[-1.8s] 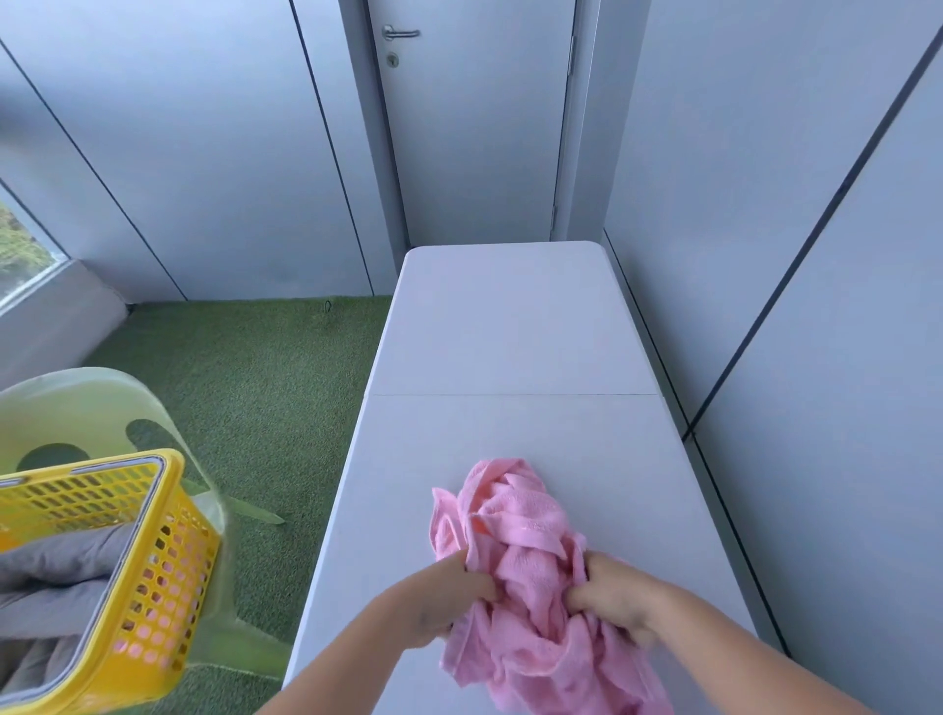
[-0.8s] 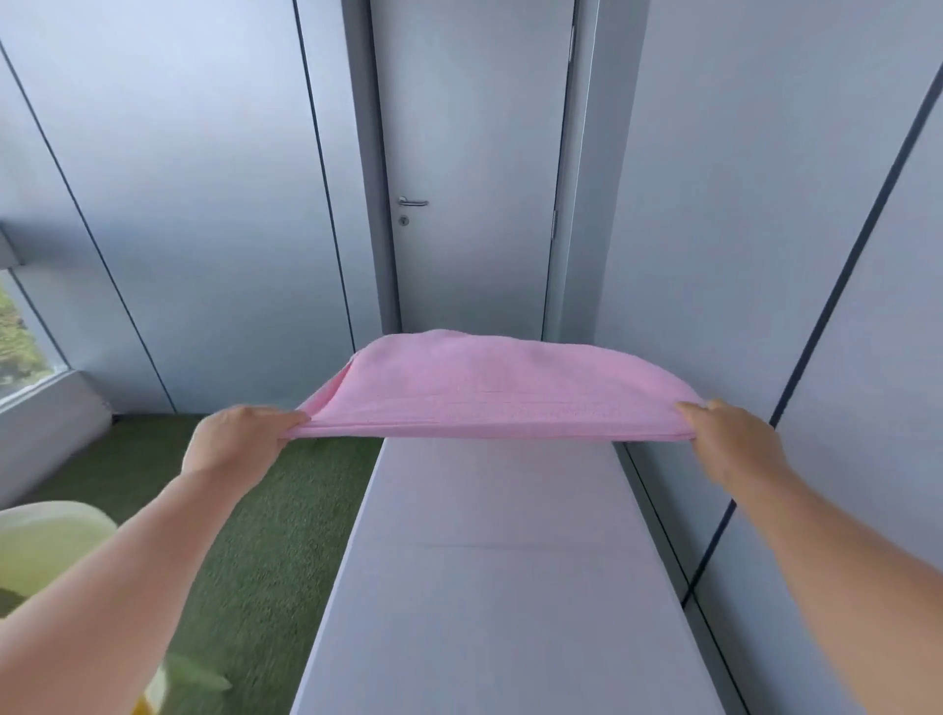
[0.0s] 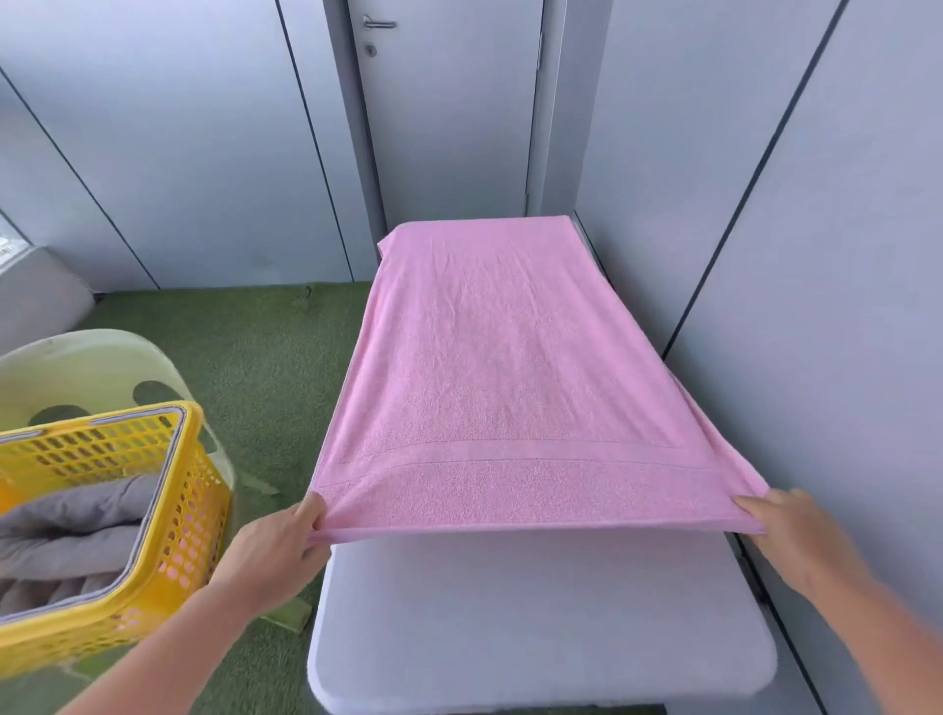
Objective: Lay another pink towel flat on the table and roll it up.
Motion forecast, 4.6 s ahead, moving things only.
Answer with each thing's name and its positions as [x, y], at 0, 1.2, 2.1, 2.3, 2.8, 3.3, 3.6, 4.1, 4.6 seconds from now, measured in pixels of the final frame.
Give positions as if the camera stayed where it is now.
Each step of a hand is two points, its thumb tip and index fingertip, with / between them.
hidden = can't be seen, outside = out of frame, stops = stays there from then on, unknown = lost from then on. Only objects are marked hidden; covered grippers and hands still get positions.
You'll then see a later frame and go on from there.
pink towel: [501, 361] [520, 433] [496, 410] [498, 408] [508, 396] [508, 392] [507, 410] [510, 425] [526, 438]
left hand: [323, 544]/[308, 537] [521, 637]/[526, 586] [383, 551]/[386, 517] [405, 498]/[400, 464] [391, 471]/[387, 448] [485, 447]/[492, 420] [368, 488]/[359, 464] [471, 661]/[483, 609] outside/[498, 684]
right hand: [776, 544]/[744, 507] [555, 656]/[554, 590] [654, 566]/[661, 536] [620, 519]/[634, 484] [628, 472]/[634, 451] [528, 452]/[525, 426] [657, 491]/[668, 473] [580, 665]/[567, 609] outside/[624, 686]

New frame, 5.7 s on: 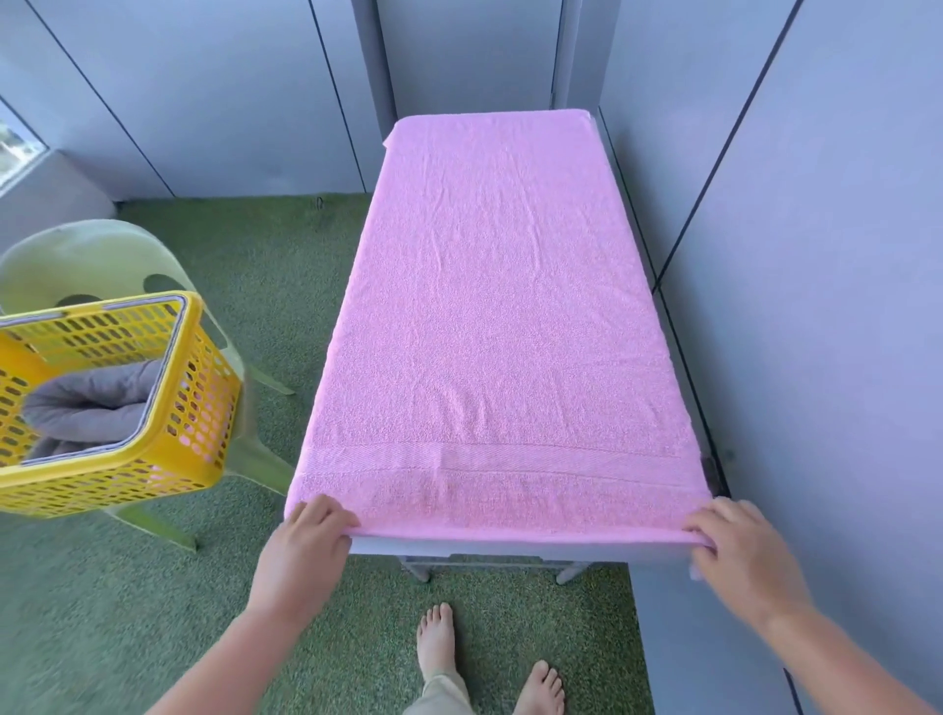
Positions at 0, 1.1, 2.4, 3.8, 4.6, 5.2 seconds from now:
pink towel: [497, 317] [500, 316] [484, 288] [492, 268] [490, 257] [491, 254]
left hand: [343, 532]/[351, 535] [311, 517]/[321, 510] [324, 427]/[326, 436] [329, 417]/[332, 422] [335, 387]/[338, 393] [342, 392]/[342, 395]
right hand: [712, 566]/[694, 547] [714, 535]/[696, 518] [684, 444]/[663, 442] [663, 413]/[672, 429] [658, 393]/[655, 404] [655, 392]/[667, 404]

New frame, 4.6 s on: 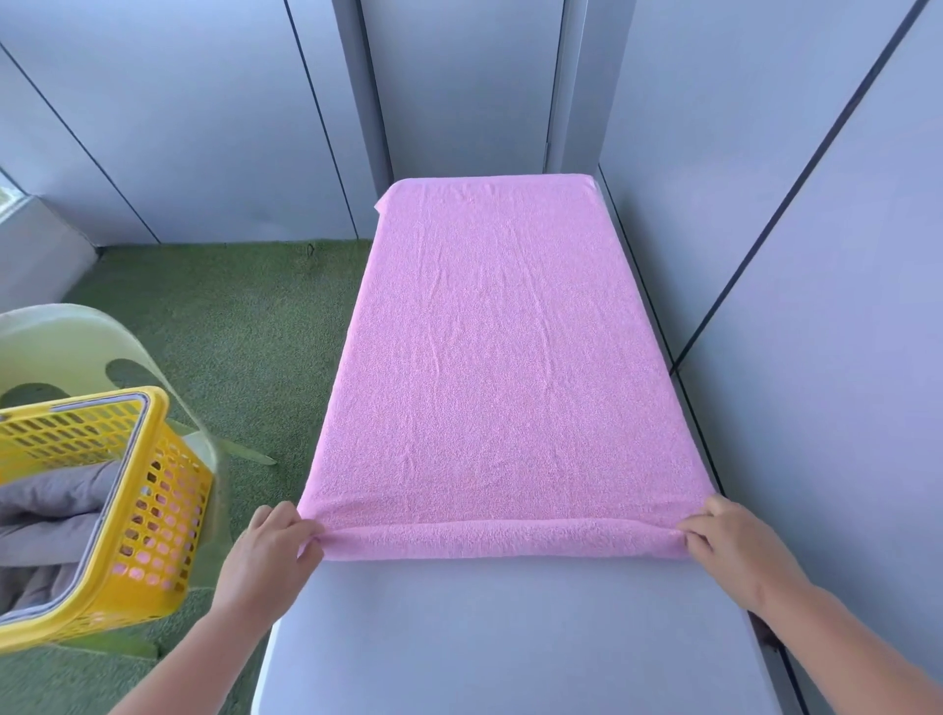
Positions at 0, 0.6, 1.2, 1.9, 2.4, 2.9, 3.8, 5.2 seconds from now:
left hand: [313, 541]/[318, 540] [321, 546]/[322, 543] [330, 533]/[336, 518] [334, 536]/[340, 510] [323, 506]/[335, 500] [333, 521]/[325, 529] [339, 506]/[323, 519] [331, 520]/[332, 513]
right hand: [700, 538]/[698, 555] [695, 537]/[713, 559] [683, 539]/[671, 533] [689, 533]/[666, 506] [698, 508]/[672, 506] [682, 503]/[699, 528] [674, 493]/[691, 516] [675, 498]/[685, 510]

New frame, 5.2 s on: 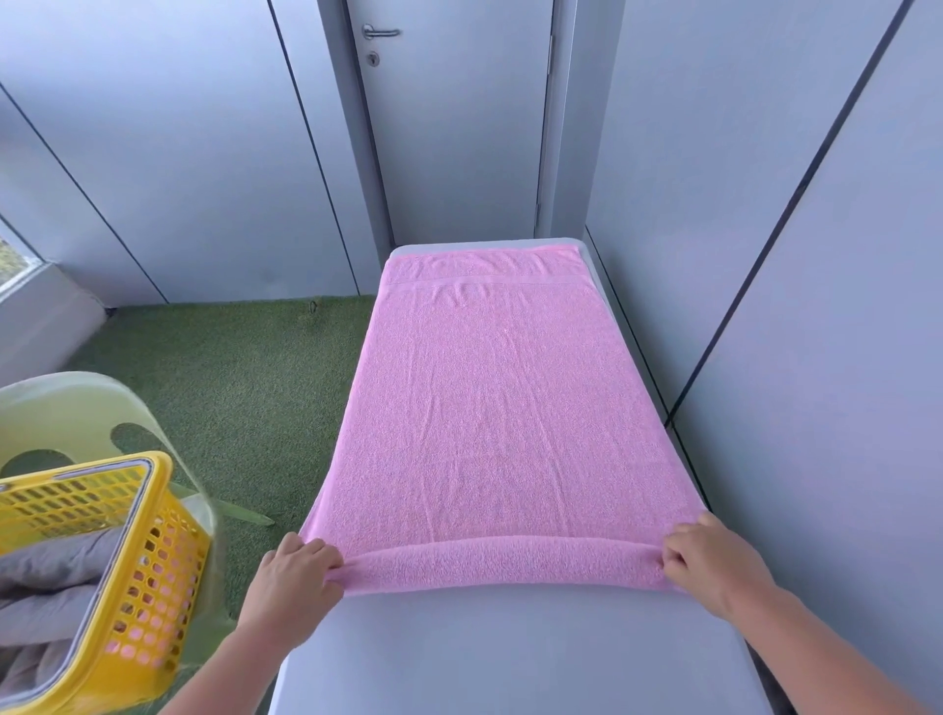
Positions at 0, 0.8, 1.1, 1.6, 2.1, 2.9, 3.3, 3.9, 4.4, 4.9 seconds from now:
pink towel: [495, 435] [496, 441] [495, 440] [493, 447] [495, 461] [495, 458] [496, 456] [497, 464] stops
left hand: [332, 589]/[333, 582] [325, 564]/[332, 566] [335, 583]/[339, 567] [334, 576]/[343, 571] [344, 583]/[336, 595] [335, 574]/[344, 567] [341, 602]/[345, 588] [337, 593]/[346, 577] [340, 571]/[348, 564] [340, 579]/[347, 565]
right hand: [677, 558]/[688, 570] [676, 545]/[676, 564] [674, 568]/[658, 565] [667, 571]/[648, 560] [667, 564]/[673, 582] [673, 556]/[650, 545] [666, 585]/[670, 586] [665, 579]/[653, 563] [664, 572]/[645, 553] [662, 549]/[646, 551]

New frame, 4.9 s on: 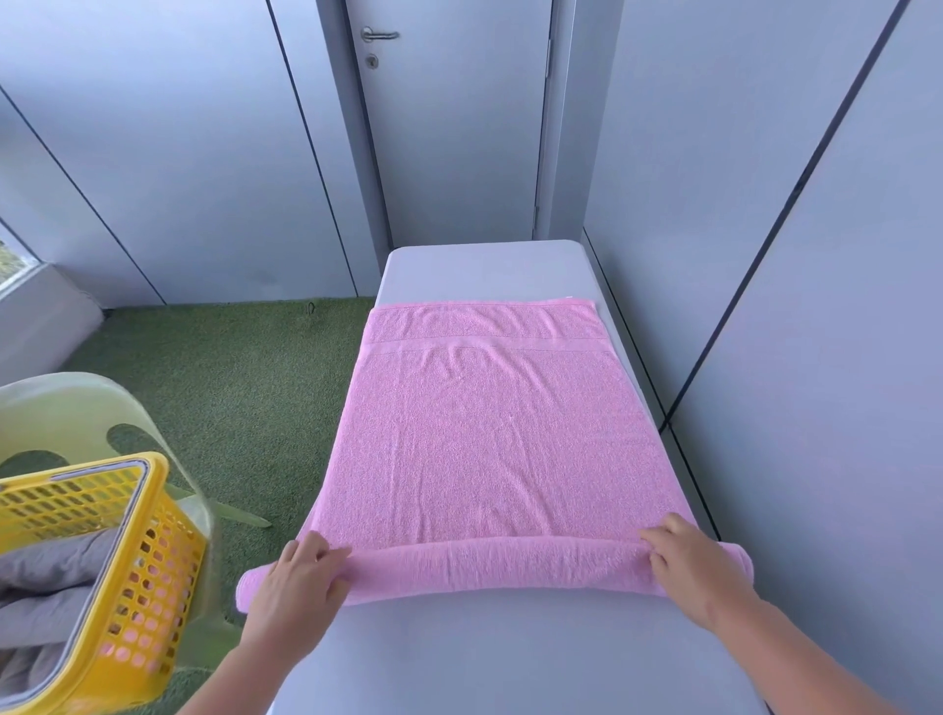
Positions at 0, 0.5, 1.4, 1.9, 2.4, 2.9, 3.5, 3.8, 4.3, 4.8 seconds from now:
pink towel: [495, 472] [496, 477] [496, 489] [494, 485] [493, 486] [494, 489] [495, 502] [495, 498] [495, 510] [495, 508]
left hand: [336, 580]/[344, 566] [344, 587]/[346, 589] [343, 587]/[342, 584] [343, 594]/[348, 583] [343, 604]/[357, 566] [339, 571]/[350, 563] [346, 587]/[351, 583] [348, 581]/[357, 562] [349, 585]/[347, 590] [351, 604]/[355, 589]
right hand: [659, 550]/[643, 552] [649, 557]/[668, 575] [651, 567]/[657, 582] [653, 572]/[679, 593] [657, 602]/[639, 569] [658, 552]/[645, 551] [648, 558]/[662, 587] [658, 577]/[636, 552] [642, 550]/[645, 567] [647, 572]/[656, 575]

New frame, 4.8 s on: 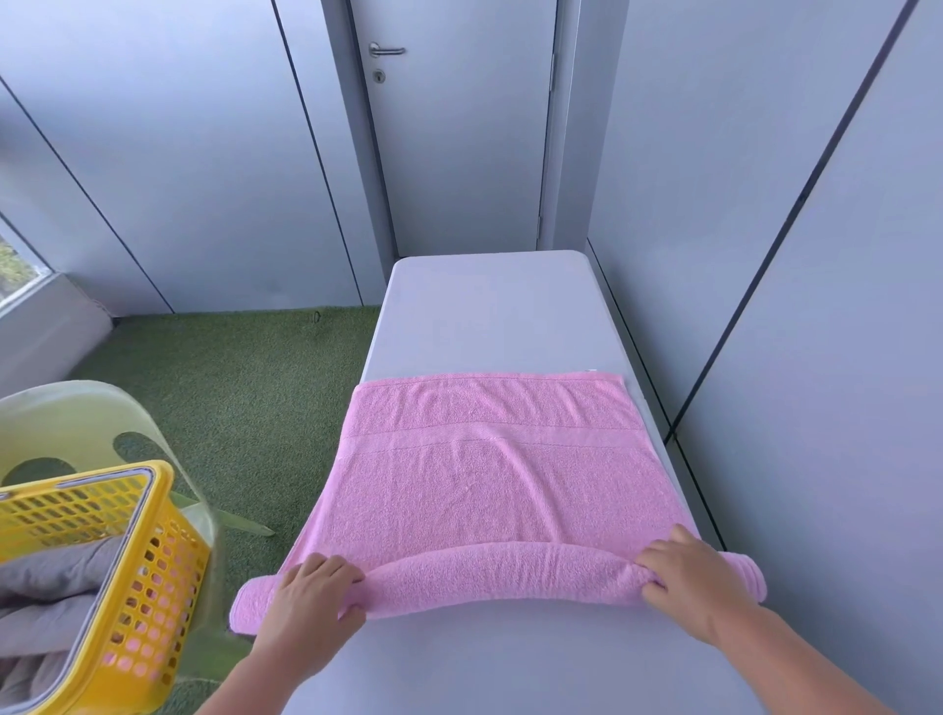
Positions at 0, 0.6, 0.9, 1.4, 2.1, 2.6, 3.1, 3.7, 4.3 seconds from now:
pink towel: [498, 519] [496, 524] [497, 538] [499, 529] [497, 537] [497, 543] [499, 561] stops
left hand: [353, 616]/[357, 600] [362, 607]/[362, 583] [355, 605]/[353, 604] [353, 617]/[356, 582] [362, 625]/[356, 585] [358, 579]/[354, 576] [348, 608]/[350, 601] [352, 615]/[358, 587] [349, 634]/[359, 569]
right hand: [652, 586]/[661, 589] [652, 612]/[639, 582] [652, 574]/[668, 590] [646, 604]/[640, 585] [649, 612]/[637, 580] [648, 567]/[640, 560] [644, 573]/[646, 588] [638, 591]/[628, 577] [635, 610]/[625, 574]

